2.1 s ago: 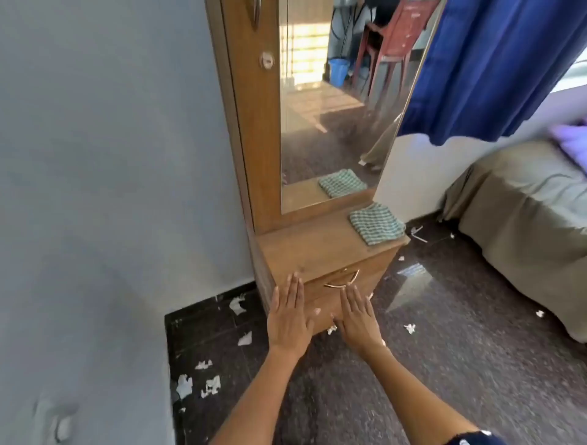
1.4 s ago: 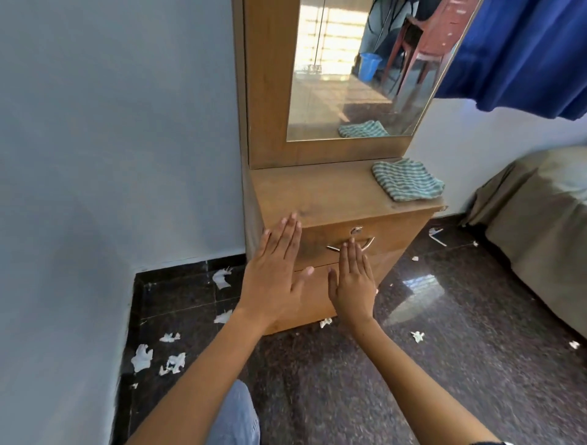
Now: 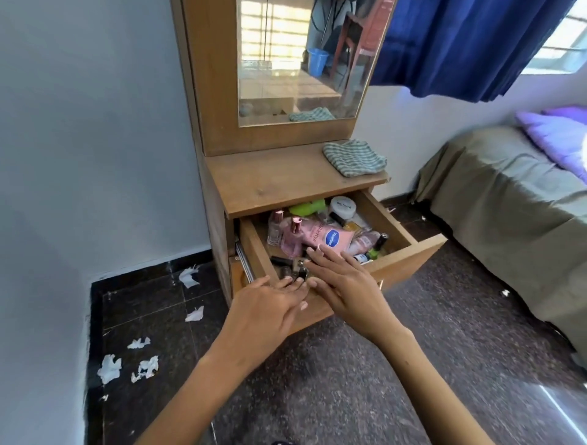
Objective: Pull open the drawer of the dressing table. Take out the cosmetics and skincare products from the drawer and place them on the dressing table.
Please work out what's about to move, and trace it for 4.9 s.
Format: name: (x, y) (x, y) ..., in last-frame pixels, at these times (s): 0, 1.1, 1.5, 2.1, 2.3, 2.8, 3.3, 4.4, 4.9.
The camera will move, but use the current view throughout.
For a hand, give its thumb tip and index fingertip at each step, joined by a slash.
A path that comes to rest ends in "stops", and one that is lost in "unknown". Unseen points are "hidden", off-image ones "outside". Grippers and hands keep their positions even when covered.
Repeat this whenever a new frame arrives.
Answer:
wooden drawer: (335, 252) (348, 272) stops
pink perfume bottle: (293, 239) (308, 259) (305, 257) (304, 237) (278, 216) (221, 156) (231, 147) stops
clear perfume bottle with pink cap: (276, 229) (276, 229) (276, 229) (276, 229) (276, 229) (288, 244) (287, 244) (239, 147) (243, 146)
left hand: (304, 301)/(312, 281) (297, 254)/(293, 236) (290, 248)/(287, 222) (311, 253)/(303, 229) (285, 228)/(277, 215) (231, 165)/(215, 156) (245, 158)/(222, 148) (260, 212)/(246, 179) (259, 213)/(248, 181)
right hand: (310, 279)/(303, 258) (315, 249)/(316, 234) (300, 263)/(305, 243) (300, 250)/(306, 226) (286, 236)/(295, 201) (290, 259)/(290, 230) (287, 247)/(291, 239) (236, 153)/(243, 145) (267, 186)/(272, 169)

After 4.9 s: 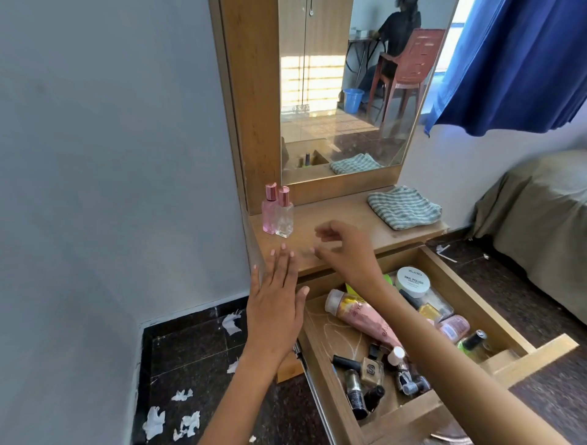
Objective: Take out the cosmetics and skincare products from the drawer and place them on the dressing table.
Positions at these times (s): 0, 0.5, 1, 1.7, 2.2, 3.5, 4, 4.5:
square beige nail polish with black cap: (363, 369) (360, 357) (357, 344) (287, 244) (288, 236) stops
blue and pink lip balm stick: (339, 377) (339, 377) (339, 377) (339, 377) (341, 379) (314, 230) (307, 226) (307, 226)
clear glitter nail polish with black cap: (355, 395) (355, 395) (355, 395) (355, 395) (355, 395) (355, 395) (355, 395) (361, 406)
left hand: (304, 280)/(291, 245) (305, 280)/(290, 244) (335, 309)/(320, 275) (293, 251)/(287, 236) (293, 245)/(287, 235) (321, 291)/(302, 253) stops
right hand: (312, 249)/(316, 230) (340, 360)/(334, 341) (346, 329)/(344, 318) (349, 335)/(339, 316) (342, 389)/(327, 365) (307, 243)/(311, 228) (326, 257)/(326, 235) (350, 382)/(342, 375)

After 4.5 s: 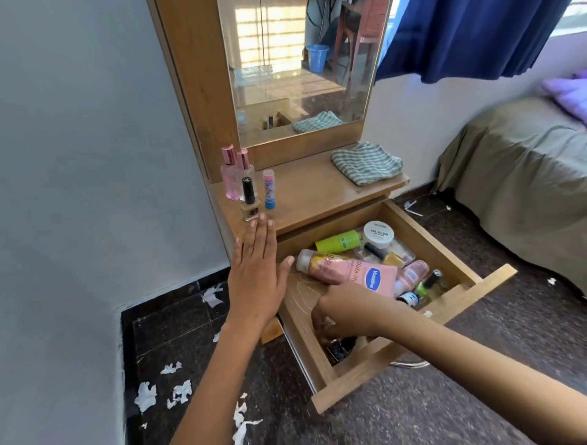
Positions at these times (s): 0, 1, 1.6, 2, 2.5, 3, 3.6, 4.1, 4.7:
clear glitter nail polish with black cap: (334, 349) (275, 222) (237, 210) (244, 209) stops
dark red nail polish with black cap: (348, 345) (348, 345) (348, 345) (348, 345) (348, 342) (307, 228) (270, 204) stops
dark nail polish with white cap: (361, 306) (361, 306) (361, 306) (361, 306) (361, 306) (361, 306) (361, 306) (361, 306) (341, 296)
left hand: (288, 252)/(266, 216) (278, 239)/(260, 214) (248, 216)/(233, 196) (254, 219)/(233, 198) (309, 272)/(308, 262) (290, 259)/(281, 229) (292, 260)/(273, 229) (298, 257)/(278, 225) (304, 250)/(287, 215)
right hand: (322, 330)/(315, 325) (295, 220)/(294, 217) (298, 247)/(296, 245) (299, 257)/(296, 254) (345, 338)/(341, 314) (309, 222)/(310, 213) (269, 206)/(272, 192) (322, 241)/(319, 236) (343, 290)/(339, 281)

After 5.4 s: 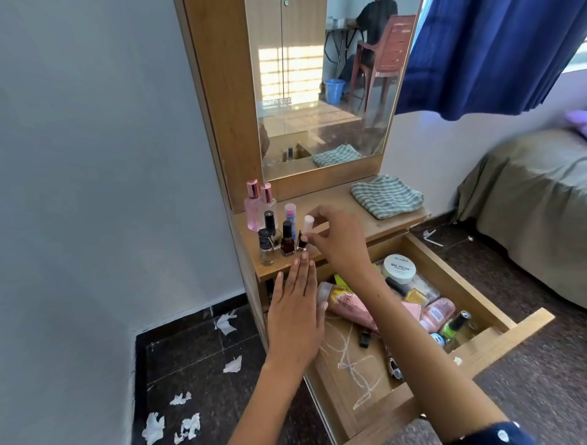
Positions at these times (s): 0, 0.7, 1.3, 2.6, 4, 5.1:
pink Vaseline tube: (360, 309) (360, 309) (380, 292) (322, 183) (299, 168) (299, 168)
lime green bottle: (345, 280) (345, 280) (345, 280) (345, 280) (356, 282) (313, 212)
left hand: (324, 292)/(308, 253) (324, 292)/(310, 252) (349, 312)/(338, 258) (345, 282)/(318, 239) (330, 282)/(319, 240) (337, 291)/(318, 244)
right hand: (305, 234)/(306, 219) (353, 290)/(354, 275) (361, 298)/(351, 271) (320, 231)/(329, 211) (357, 298)/(353, 274) (397, 255)/(393, 247)

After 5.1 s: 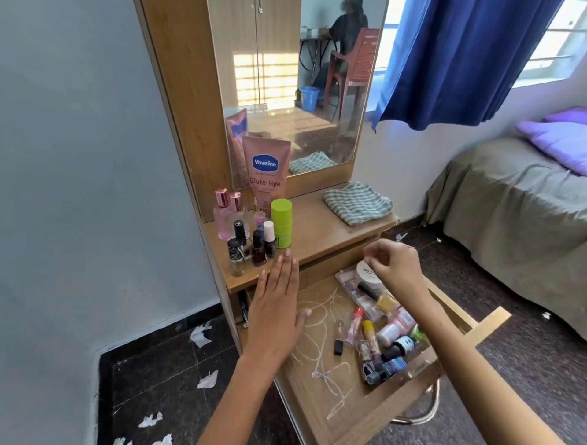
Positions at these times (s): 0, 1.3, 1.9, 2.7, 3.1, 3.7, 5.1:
yellow nail polish with black cap: (382, 299) (372, 303) (308, 245) (284, 240) stops
small nude lip gloss with black cap: (339, 339) (339, 339) (339, 339) (339, 339) (342, 335) (293, 308) (232, 264)
left hand: (309, 299)/(288, 252) (301, 295)/(289, 251) (290, 305)/(268, 266) (345, 330)/(337, 317) (342, 338)/(337, 337) (290, 299)/(293, 292) (240, 269)/(228, 257)
right hand: (367, 260)/(363, 253) (364, 300)/(363, 283) (300, 246)/(310, 239) (344, 296)/(345, 292) (345, 309)/(345, 305) (304, 325)/(298, 303) (293, 317)/(290, 314)

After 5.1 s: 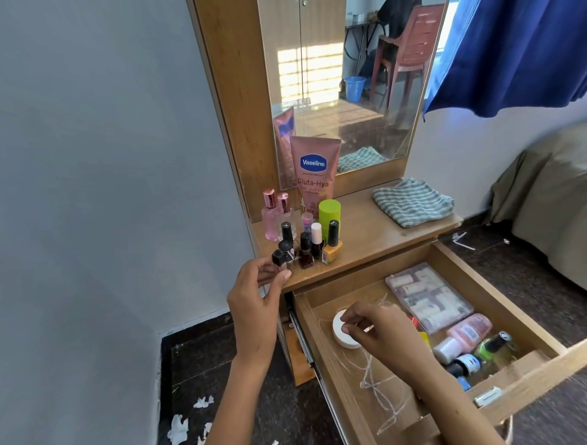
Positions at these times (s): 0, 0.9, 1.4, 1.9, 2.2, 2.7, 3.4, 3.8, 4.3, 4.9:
pink lip balm with red cap: (415, 323) (415, 323) (408, 320) (350, 274) (318, 260) (307, 256) stops
clear plastic case: (428, 296) (428, 296) (428, 296) (428, 296) (428, 296) (428, 296) (428, 296) (426, 296) (415, 297) (419, 295)
left hand: (288, 272)/(276, 260) (413, 332)/(408, 327) (409, 324)/(399, 324) (333, 308)/(327, 286) (331, 316)/(317, 279) (332, 326)/(313, 289) (376, 320)/(358, 274) (385, 304)/(367, 260) (384, 297)/(369, 257) (384, 295)/(371, 256)
right hand: (342, 324)/(338, 320) (431, 316)/(422, 306) (421, 317)/(400, 302) (340, 284)/(345, 275) (311, 267)/(318, 254) (304, 271)/(313, 266) (414, 305)/(420, 289) (394, 307)/(428, 278) (388, 316)/(421, 281) (391, 310)/(425, 274)

